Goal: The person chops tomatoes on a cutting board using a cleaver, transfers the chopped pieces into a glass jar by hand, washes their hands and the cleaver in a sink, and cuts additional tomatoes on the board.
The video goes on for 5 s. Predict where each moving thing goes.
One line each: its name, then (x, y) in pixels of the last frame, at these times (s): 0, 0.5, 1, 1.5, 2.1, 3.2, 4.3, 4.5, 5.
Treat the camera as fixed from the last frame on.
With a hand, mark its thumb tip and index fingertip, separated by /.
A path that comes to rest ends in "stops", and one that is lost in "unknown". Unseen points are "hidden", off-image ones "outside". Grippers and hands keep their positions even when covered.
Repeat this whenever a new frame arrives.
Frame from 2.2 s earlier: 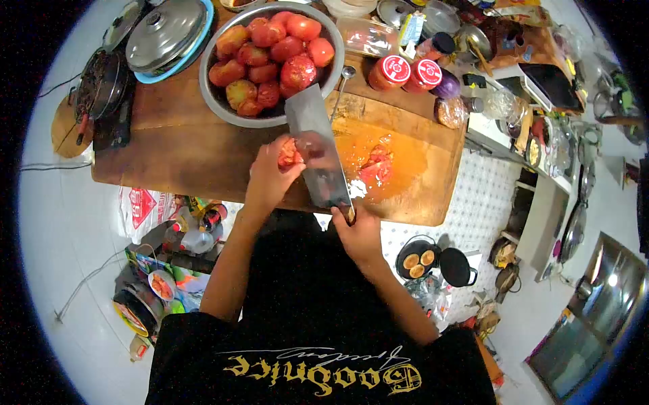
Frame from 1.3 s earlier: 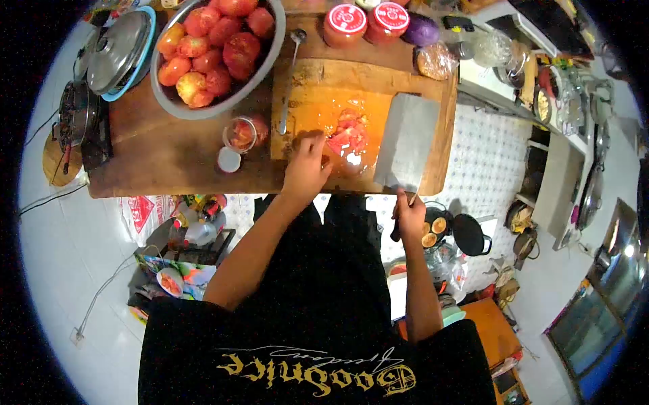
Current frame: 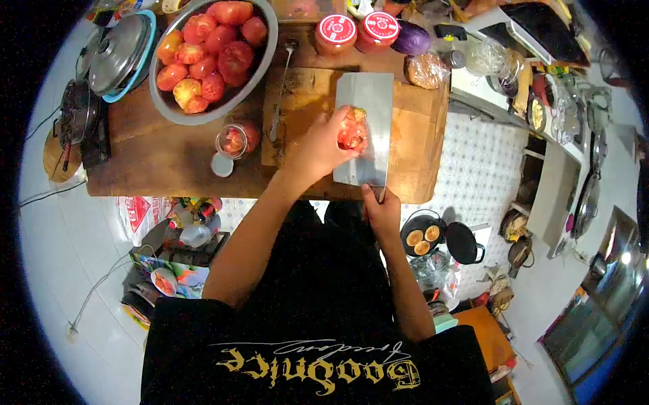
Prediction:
steel cleaver with wooden handle: (367, 132) (340, 128) (271, 129) (256, 135) (259, 138) (336, 151) (377, 140) stops
bunch of chopped tomato pieces: (353, 132) (327, 130) (248, 134) (234, 139) stops
left hand: (357, 150)/(346, 109) (329, 155)/(316, 110) (250, 153)/(235, 111) (230, 154)/(227, 118) (226, 157)/(222, 125) (227, 153)/(225, 143) (321, 134)/(320, 126) (344, 109)/(345, 103) (331, 141)/(329, 123)
right hand: (363, 188)/(365, 193) (347, 188)/(350, 192) (284, 191)/(297, 197) (261, 200)/(273, 199) (261, 203)/(274, 205) (330, 213)/(336, 221) (384, 185)/(387, 198) (386, 186)/(389, 186) (387, 184)/(390, 196)

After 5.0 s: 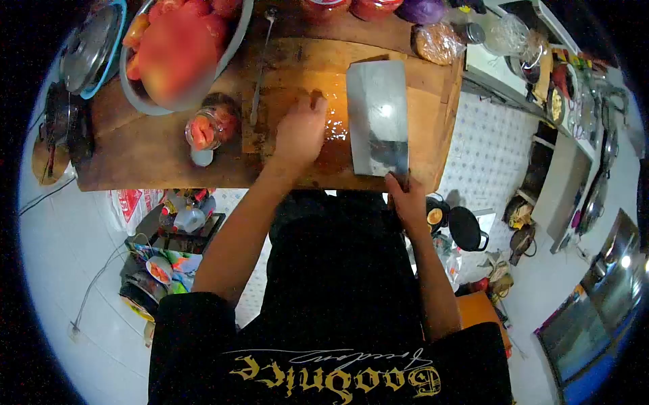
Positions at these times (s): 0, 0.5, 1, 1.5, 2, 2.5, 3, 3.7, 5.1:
steel cleaver with wooden handle: (379, 120) (379, 122) (359, 130) (396, 132) (399, 117) (393, 115) stops
long-handled metal spoon: (262, 68) (262, 68) (262, 68) (262, 68) (265, 61) (288, 115) (227, 132) (207, 131) (199, 168)
left hand: (321, 124)/(319, 102) (269, 132)/(265, 124) (195, 163)/(197, 145) (267, 128)/(261, 111) (270, 106)/(253, 105) (282, 166)/(285, 170) (188, 150)/(193, 151) (194, 140)/(199, 148) (199, 142)/(205, 152)
right hand: (388, 175)/(390, 189) (382, 182)/(383, 188) (350, 191)/(350, 209) (388, 184)/(384, 196) (397, 169)/(410, 178) (309, 134)/(309, 132) (247, 162)/(262, 170) (210, 142)/(226, 132) (210, 184)/(220, 180)

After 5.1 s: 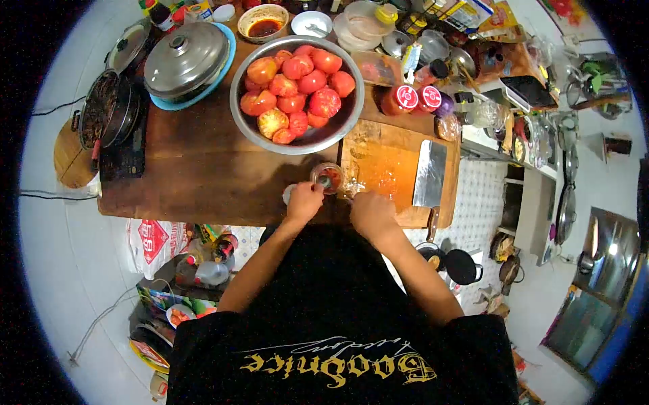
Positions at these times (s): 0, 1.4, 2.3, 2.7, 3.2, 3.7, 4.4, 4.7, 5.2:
long-handled metal spoon: (345, 195) (340, 190) (344, 194) (340, 194) (342, 197) (340, 195) (342, 198) (346, 195) (341, 175)
left hand: (317, 182)/(315, 192) (323, 187)/(324, 206) (316, 185)/(308, 188) (320, 193)/(313, 202) (329, 191)/(332, 211) (317, 189)/(313, 197) (319, 190)/(322, 209) (319, 191)/(321, 206) (316, 185)/(312, 192)
right hand: (358, 205)/(360, 205) (344, 197)/(346, 196) (355, 207)/(356, 206) (346, 201)/(347, 200) (347, 202)/(350, 204) (352, 205)/(353, 204) (362, 217)/(361, 217) (367, 216)/(367, 216) (361, 179)/(362, 179)

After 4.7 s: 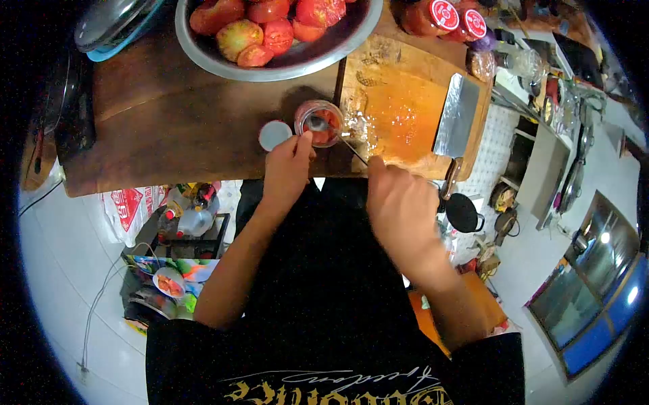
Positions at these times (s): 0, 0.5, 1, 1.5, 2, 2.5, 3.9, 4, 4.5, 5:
long-handled metal spoon: (355, 152) (349, 118) (339, 109) (342, 126) (344, 142) (347, 157) (341, 135) (331, 133) (401, 174) (404, 64)
left hand: (308, 136)/(312, 156) (305, 127)/(298, 137) (304, 114)/(298, 109) (308, 108)/(312, 100) (299, 124)/(290, 108) (308, 135)/(295, 124) (297, 139)/(287, 128) (304, 134)/(293, 126) (286, 142)/(285, 135) (308, 179)/(304, 170)
right hand: (384, 183)/(384, 183) (379, 124)/(379, 123) (360, 110)/(366, 110) (330, 112)/(338, 108) (348, 123)/(349, 117) (356, 180)/(356, 184) (367, 164)/(368, 162) (350, 156)/(353, 155) (422, 198)/(427, 203) (428, 80)/(431, 74)

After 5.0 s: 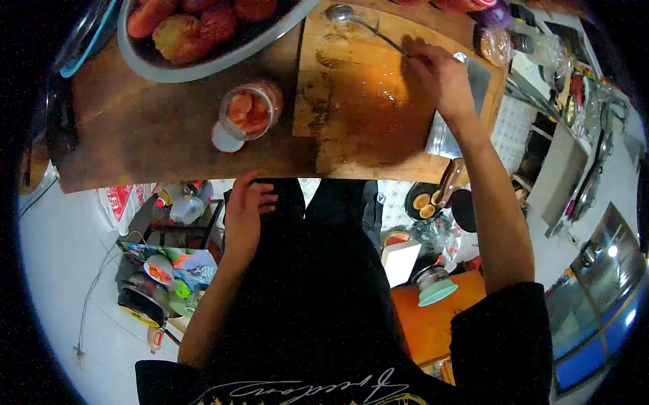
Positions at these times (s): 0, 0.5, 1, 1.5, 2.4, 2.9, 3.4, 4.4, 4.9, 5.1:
steel cleaver with wooden handle: (456, 113) (463, 112) (474, 138) (438, 147) (420, 136) (416, 131) (422, 127) (429, 131) (422, 130) (423, 130)
long-handled metal spoon: (383, 37) (396, 47) (396, 47) (396, 47) (396, 47) (423, 65) (424, 60) (425, 52) (420, 53) (391, 89)
left hand: (255, 185)/(257, 173) (313, 166)/(306, 154) (344, 159)/(336, 147) (335, 176)/(332, 166) (335, 139)/(334, 130) (412, 58)/(412, 56) (419, 58)/(419, 52) (416, 58)/(415, 49) (414, 42)/(414, 38) (365, 98)/(366, 84)
right hand: (413, 58)/(418, 50) (446, 167)/(459, 166) (460, 196)/(467, 187) (426, 206)/(432, 205) (378, 189)/(385, 190) (382, 188)/(387, 188) (393, 186)/(401, 181) (407, 188)/(413, 192) (402, 186)/(406, 189) (402, 186)/(407, 190)

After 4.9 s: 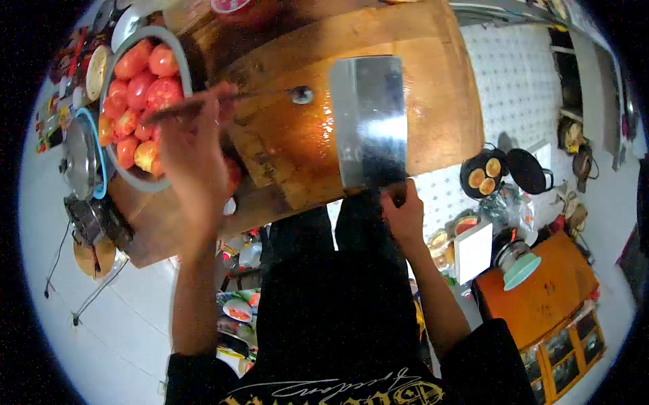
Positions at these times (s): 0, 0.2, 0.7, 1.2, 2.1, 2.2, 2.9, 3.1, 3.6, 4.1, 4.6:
steel cleaver with wooden handle: (369, 126) (372, 125) (371, 127) (357, 129) (381, 121) (389, 106) (347, 106) (307, 133) (312, 132) (315, 145) (321, 131)
long-handled metal spoon: (235, 97) (248, 139) (260, 184) (242, 191) (262, 74) (262, 63) (257, 62) (255, 67) (248, 76) stops
left hand: (213, 102)/(218, 94) (232, 162)/(224, 153) (256, 214)/(247, 209) (242, 216)/(228, 213) (224, 103)/(233, 98) (220, 97)/(229, 91) (222, 103)/(231, 104) (221, 113)/(231, 114) (286, 212)/(270, 189) (284, 217)/(271, 192) (281, 216)/(269, 193)
right hand: (383, 191)/(391, 192) (384, 191)/(393, 193) (370, 197)/(379, 200) (349, 198)/(355, 199) (382, 195)/(393, 199) (406, 191)/(421, 184) (381, 192)/(398, 195) (347, 212)/(364, 206) (332, 201)/(343, 198) (369, 206)/(381, 192) (394, 150)/(406, 138)

